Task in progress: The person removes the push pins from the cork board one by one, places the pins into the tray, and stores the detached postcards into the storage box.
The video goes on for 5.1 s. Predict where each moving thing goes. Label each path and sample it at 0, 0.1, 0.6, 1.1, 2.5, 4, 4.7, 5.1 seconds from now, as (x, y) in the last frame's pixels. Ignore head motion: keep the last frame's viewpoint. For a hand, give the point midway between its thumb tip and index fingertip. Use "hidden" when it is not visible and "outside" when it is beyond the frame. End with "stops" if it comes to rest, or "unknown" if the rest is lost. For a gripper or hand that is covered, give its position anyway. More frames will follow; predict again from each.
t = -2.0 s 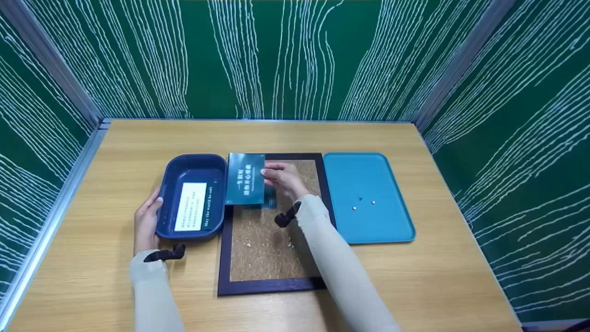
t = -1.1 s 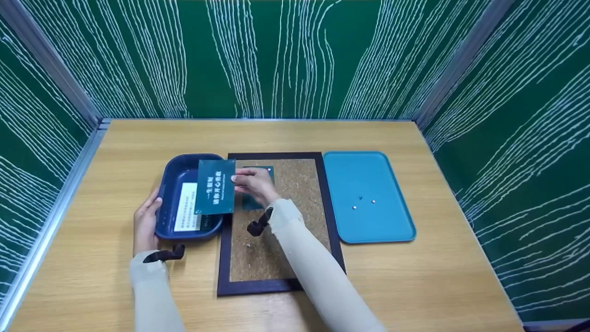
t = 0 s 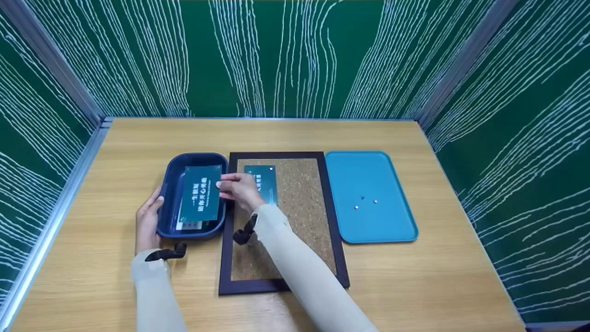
teal postcard with white Chinese lettering: (201, 193) (200, 193) (197, 196) (196, 198) (197, 205) stops
right hand: (230, 180) (229, 180) (226, 181) (225, 182) (225, 184) (248, 173) (271, 168) (279, 166)

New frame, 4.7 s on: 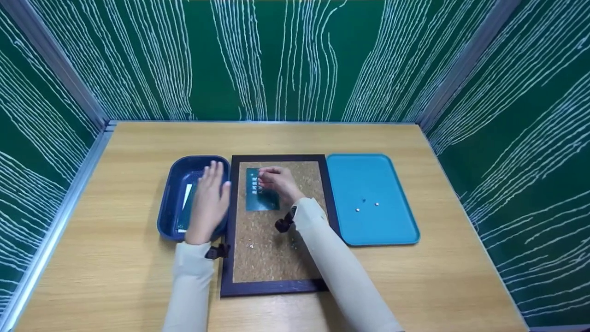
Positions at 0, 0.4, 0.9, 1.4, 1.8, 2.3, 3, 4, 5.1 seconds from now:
left hand: (237, 171) (265, 174) (276, 181) (276, 182) stops
right hand: (272, 171) (280, 169) (286, 167) stops

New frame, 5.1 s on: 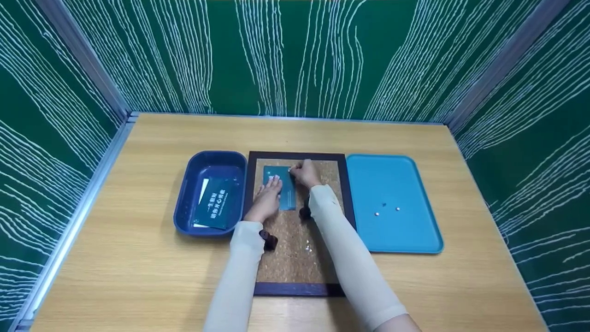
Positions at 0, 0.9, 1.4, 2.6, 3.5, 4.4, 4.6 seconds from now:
small metal push pin: (290, 170) (290, 169) (290, 169) (287, 171) (297, 171) (322, 172) (331, 172)
right hand: (304, 169) (304, 169) (304, 170) (301, 170) (310, 172) (336, 171) (344, 172)

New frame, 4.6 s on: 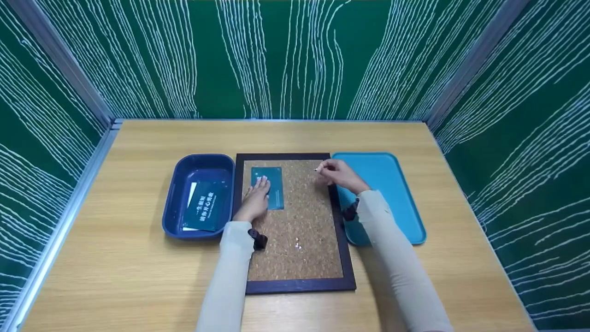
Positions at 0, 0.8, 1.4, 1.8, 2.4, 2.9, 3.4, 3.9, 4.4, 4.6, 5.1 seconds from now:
small metal push pin: (317, 170) (349, 172) (360, 175) (364, 176) (366, 177) (367, 177) (363, 196) stops
right hand: (330, 169) (360, 172) (372, 176) (377, 177) (379, 177) (380, 176) (381, 176) (379, 171) (369, 162) (360, 161) (335, 162)

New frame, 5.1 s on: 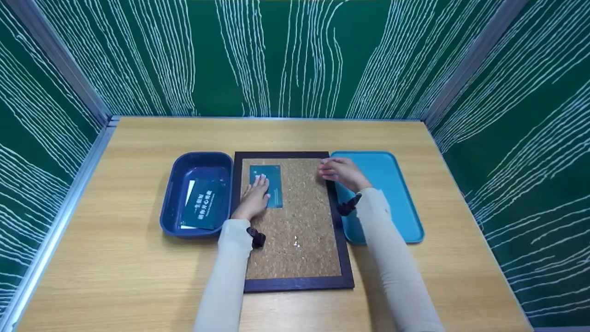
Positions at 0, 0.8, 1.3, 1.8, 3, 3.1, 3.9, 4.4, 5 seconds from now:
right hand: (334, 161) (308, 170) (300, 173) (299, 173) (295, 172) (294, 172) (291, 178) stops

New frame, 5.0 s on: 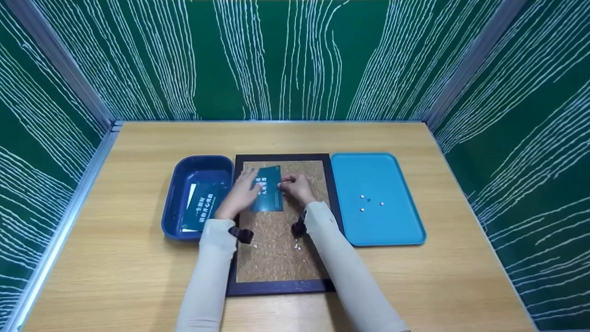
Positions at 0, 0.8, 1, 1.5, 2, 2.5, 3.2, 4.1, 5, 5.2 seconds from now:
teal postcard with white Chinese lettering: (266, 189) (267, 189) (267, 189) (266, 189) (267, 189) (266, 189) (266, 187) (253, 177) (224, 182) (220, 184)
left hand: (271, 173) (202, 170) (190, 175) (181, 186) (178, 190) (178, 190) unknown
right hand: (293, 182) (293, 182) (293, 182) (293, 182) (293, 182) (293, 182) (294, 179) (282, 171) (255, 175) (250, 177)

